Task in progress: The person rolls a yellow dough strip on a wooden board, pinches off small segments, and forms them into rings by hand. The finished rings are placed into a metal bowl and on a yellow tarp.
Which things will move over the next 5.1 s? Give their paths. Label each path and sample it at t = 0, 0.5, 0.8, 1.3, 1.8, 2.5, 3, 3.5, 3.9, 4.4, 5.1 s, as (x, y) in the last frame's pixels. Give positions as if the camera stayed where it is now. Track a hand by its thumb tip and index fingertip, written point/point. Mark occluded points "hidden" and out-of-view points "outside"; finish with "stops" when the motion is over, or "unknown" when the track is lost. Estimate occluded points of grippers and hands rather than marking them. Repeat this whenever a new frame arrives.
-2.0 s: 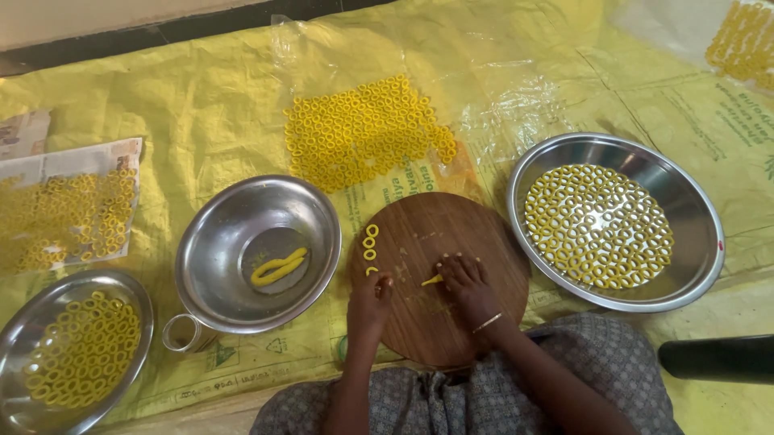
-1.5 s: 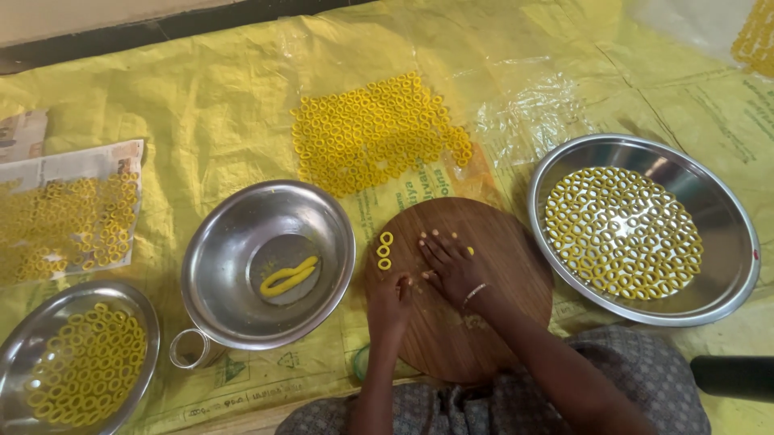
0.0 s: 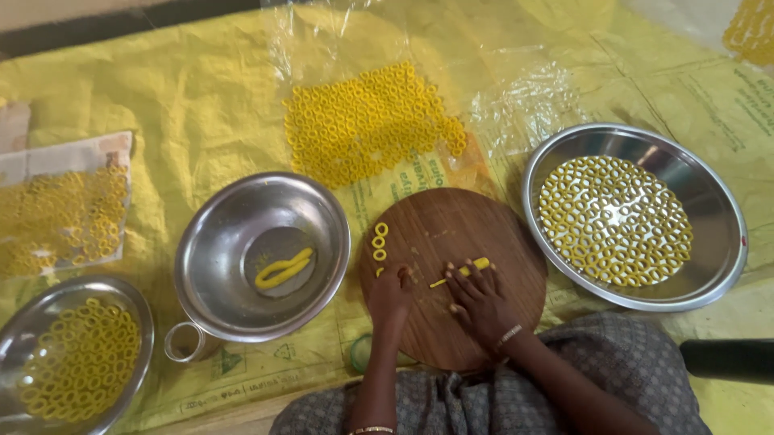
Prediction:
yellow dough strip: (464, 271) (462, 262) (467, 270) (469, 274) (472, 273) (472, 271) (474, 272) (469, 264) (470, 256) (475, 254) (475, 249)
left hand: (406, 276)/(405, 268) (409, 277)/(409, 269) (413, 277)/(410, 269) (413, 278)/(410, 271) (411, 278)/(409, 270) (414, 279)/(412, 273) (413, 279)/(411, 272) (411, 280)/(408, 273) (413, 283)/(409, 273) (436, 274)/(436, 261) (447, 258)/(450, 269)
right hand: (452, 308)/(448, 274) (445, 284)/(444, 253) (455, 299)/(452, 266) (461, 310)/(458, 276) (464, 310)/(463, 275) (467, 306)/(465, 271) (470, 306)/(468, 271) (464, 289)/(465, 255) (470, 265)/(465, 239) (487, 281)/(481, 274) (467, 275)/(464, 268)

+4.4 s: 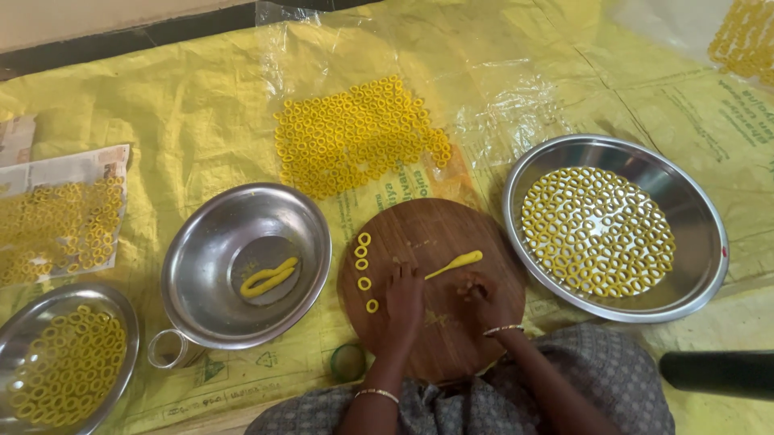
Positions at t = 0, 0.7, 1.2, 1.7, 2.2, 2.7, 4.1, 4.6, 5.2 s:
small yellow dough ring: hidden hidden (450, 268) (449, 265) (451, 264) hidden (429, 291) (427, 290) (414, 267)
left hand: (417, 282)/(418, 269) (429, 266)/(433, 277) (437, 265)/(434, 264) (437, 263)/(437, 261) (442, 262)/(441, 263) (443, 269)/(438, 260) (420, 283)/(425, 285) (422, 283)/(419, 276) (412, 274)/(401, 266)
right hand: (471, 289)/(465, 283) (448, 283)/(446, 276) (460, 273)/(461, 263) (452, 272)/(448, 265) (455, 271)/(450, 259) (453, 273)/(446, 256) (435, 285)/(430, 282) (436, 286)/(430, 281) (427, 265)/(426, 264)

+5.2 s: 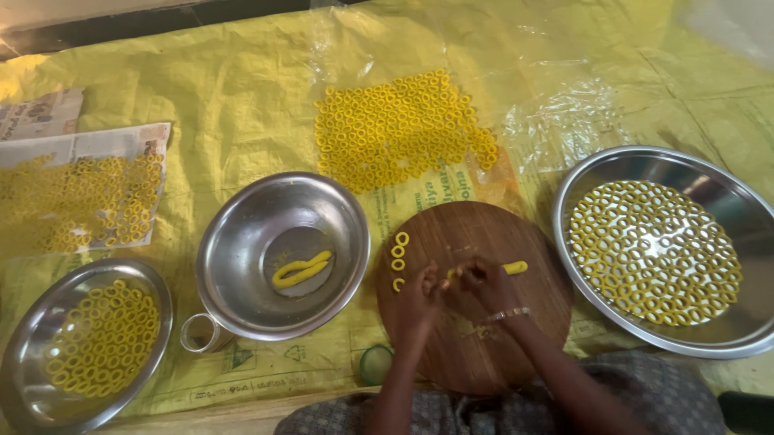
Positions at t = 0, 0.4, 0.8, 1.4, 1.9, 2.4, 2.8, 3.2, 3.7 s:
yellow dough strip: (514, 268) (514, 268) (514, 268) (514, 268) (471, 278) (475, 280) (479, 282) (473, 270) (477, 274)
small yellow dough ring: (451, 275) (408, 221) stops
right hand: (462, 272)/(460, 271) (412, 216)/(418, 214) (417, 218)/(421, 213) (474, 233)/(467, 221) (493, 286)/(477, 273) (458, 312)/(454, 277) (461, 319)/(463, 279) (447, 286)/(455, 248) (456, 300)/(462, 262)

